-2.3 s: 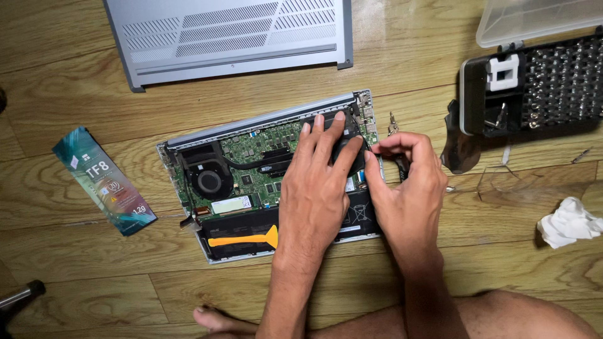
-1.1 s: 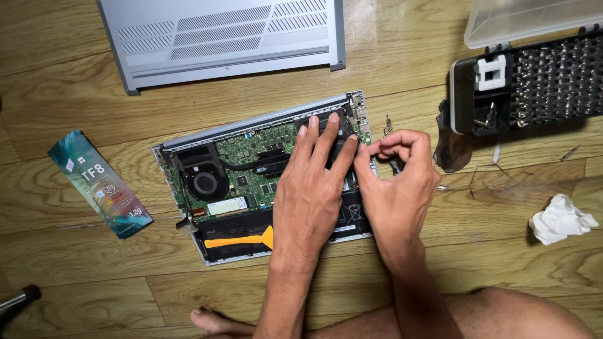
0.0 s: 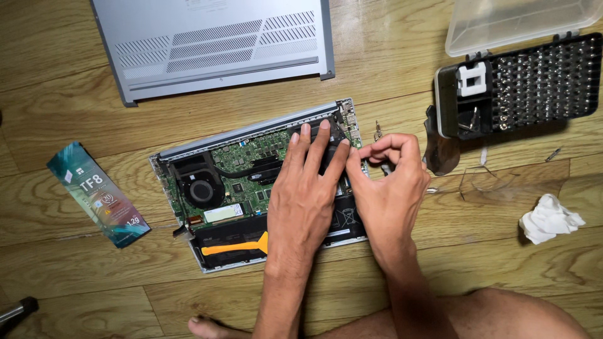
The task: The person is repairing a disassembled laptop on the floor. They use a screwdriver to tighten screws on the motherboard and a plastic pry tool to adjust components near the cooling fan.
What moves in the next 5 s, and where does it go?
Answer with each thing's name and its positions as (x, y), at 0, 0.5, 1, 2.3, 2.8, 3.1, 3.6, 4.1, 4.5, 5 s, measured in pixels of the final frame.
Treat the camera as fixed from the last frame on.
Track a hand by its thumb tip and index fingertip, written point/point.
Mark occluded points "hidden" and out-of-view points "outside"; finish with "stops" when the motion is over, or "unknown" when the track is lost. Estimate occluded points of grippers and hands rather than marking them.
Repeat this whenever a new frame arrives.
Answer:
left hand: (329, 168)/(345, 143) (327, 167)/(341, 142) (320, 172)/(346, 146) (326, 172)/(344, 144) (333, 168)/(344, 144) (340, 162)/(343, 143) (321, 176)/(336, 138) (324, 168)/(343, 142) (326, 169)/(344, 143) (309, 177)/(337, 139)
right hand: (356, 151)/(376, 150) (359, 153)/(383, 145) (360, 149)/(384, 148) (362, 154)/(392, 153) (359, 153)/(392, 155) (357, 156)/(390, 156) stops

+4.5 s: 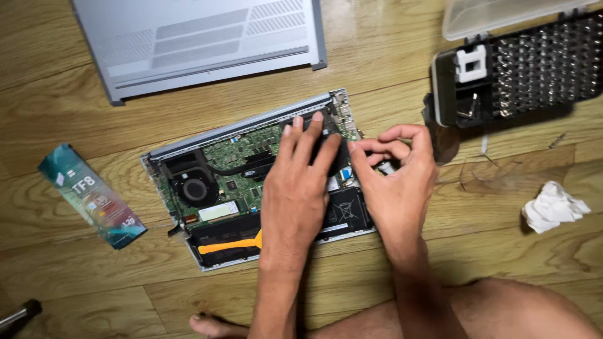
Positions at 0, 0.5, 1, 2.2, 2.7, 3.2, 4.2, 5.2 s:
left hand: (319, 164)/(337, 136) (302, 172)/(329, 132) (311, 175)/(339, 131) (305, 177)/(328, 130) (315, 166)/(335, 134) (327, 161)/(337, 137) (322, 157)/(332, 135) (314, 155)/(338, 137)
right hand: (356, 144)/(386, 143) (358, 141)/(383, 144) (354, 145)/(377, 144) (357, 141)/(384, 144) (352, 146)/(374, 148) (350, 148)/(367, 153) (343, 143)/(364, 148) (350, 157)/(371, 155)

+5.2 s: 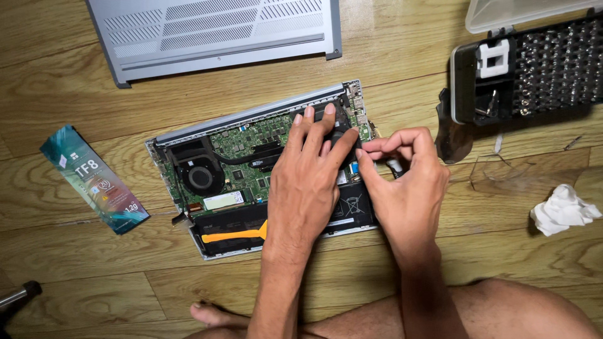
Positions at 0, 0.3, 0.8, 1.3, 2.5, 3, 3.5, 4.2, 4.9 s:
left hand: (326, 148)/(352, 130) (326, 149)/(353, 130) (327, 148)/(355, 130) (330, 159)/(355, 130) (345, 134)/(347, 121) (346, 137)/(348, 126) (347, 142)/(350, 133) (335, 151)/(356, 140) (320, 160)/(346, 124)

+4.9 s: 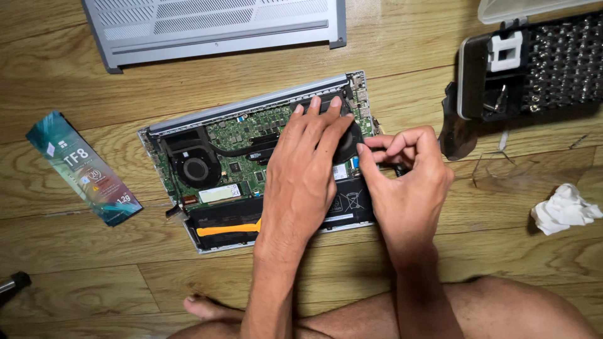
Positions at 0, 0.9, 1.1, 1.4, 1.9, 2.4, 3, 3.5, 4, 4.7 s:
thin black cable: (361, 141) (362, 139) (361, 142) (362, 140) (362, 139) (360, 141) (363, 138) (363, 142) (360, 142) (371, 157)
left hand: (320, 154)/(348, 117) (341, 149)/(357, 132) (341, 152)/(357, 132) (324, 154)/(350, 119) (316, 164)/(347, 112) (321, 164)/(351, 136) (326, 157)/(356, 135) (347, 151)/(357, 132) (324, 159)/(349, 126) (375, 171)/(355, 170)
right hand: (364, 146)/(390, 154) (369, 144)/(391, 161) (366, 147)/(389, 163) (368, 143)/(397, 158) (371, 140)/(404, 154) (368, 145)/(404, 158) (372, 141)/(405, 160) (368, 147)/(399, 162) (363, 146)/(397, 161) (386, 147)/(389, 148)

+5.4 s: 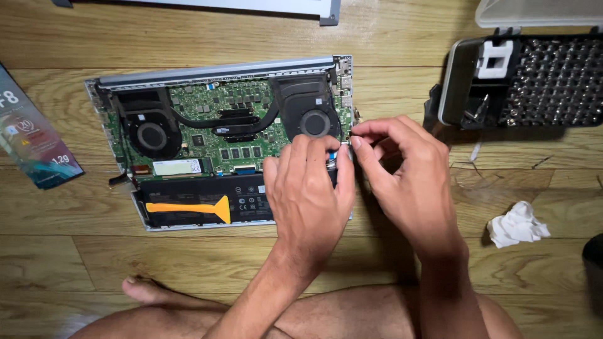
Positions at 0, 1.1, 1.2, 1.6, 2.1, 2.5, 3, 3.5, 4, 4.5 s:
left hand: (343, 147)/(335, 149) (343, 146)/(339, 146) (343, 146)/(341, 144) (343, 145)/(344, 143) (335, 142)/(340, 135) (335, 144)/(340, 136) (334, 141)/(339, 136) (337, 140)/(340, 136) (337, 144)/(338, 142) (342, 144)/(339, 141)
right hand: (357, 139)/(353, 135) (350, 142)/(345, 141) (351, 140)/(345, 140) (352, 140)/(345, 140) (356, 134)/(346, 140) (355, 135)/(345, 139) (355, 133)/(345, 141) (349, 139)/(345, 143) (346, 158)/(341, 156) (345, 157)/(344, 155)

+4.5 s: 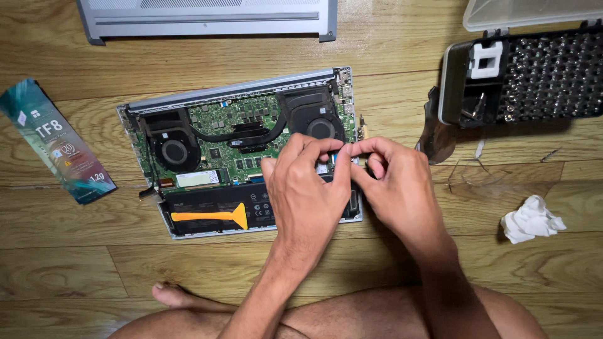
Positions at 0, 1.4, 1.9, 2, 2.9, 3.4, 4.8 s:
left hand: (346, 149)/(343, 147) (338, 133)/(338, 128) (333, 135)/(336, 132) (334, 136)/(336, 134) (335, 132)/(337, 131) (333, 132)/(336, 129) (339, 130)/(335, 134)
right hand: (350, 161)/(350, 159) (346, 150)/(347, 154) (346, 142)/(349, 154) (348, 144)/(350, 153) (345, 148)/(347, 145) (342, 142)/(342, 145) (349, 145)/(348, 148)

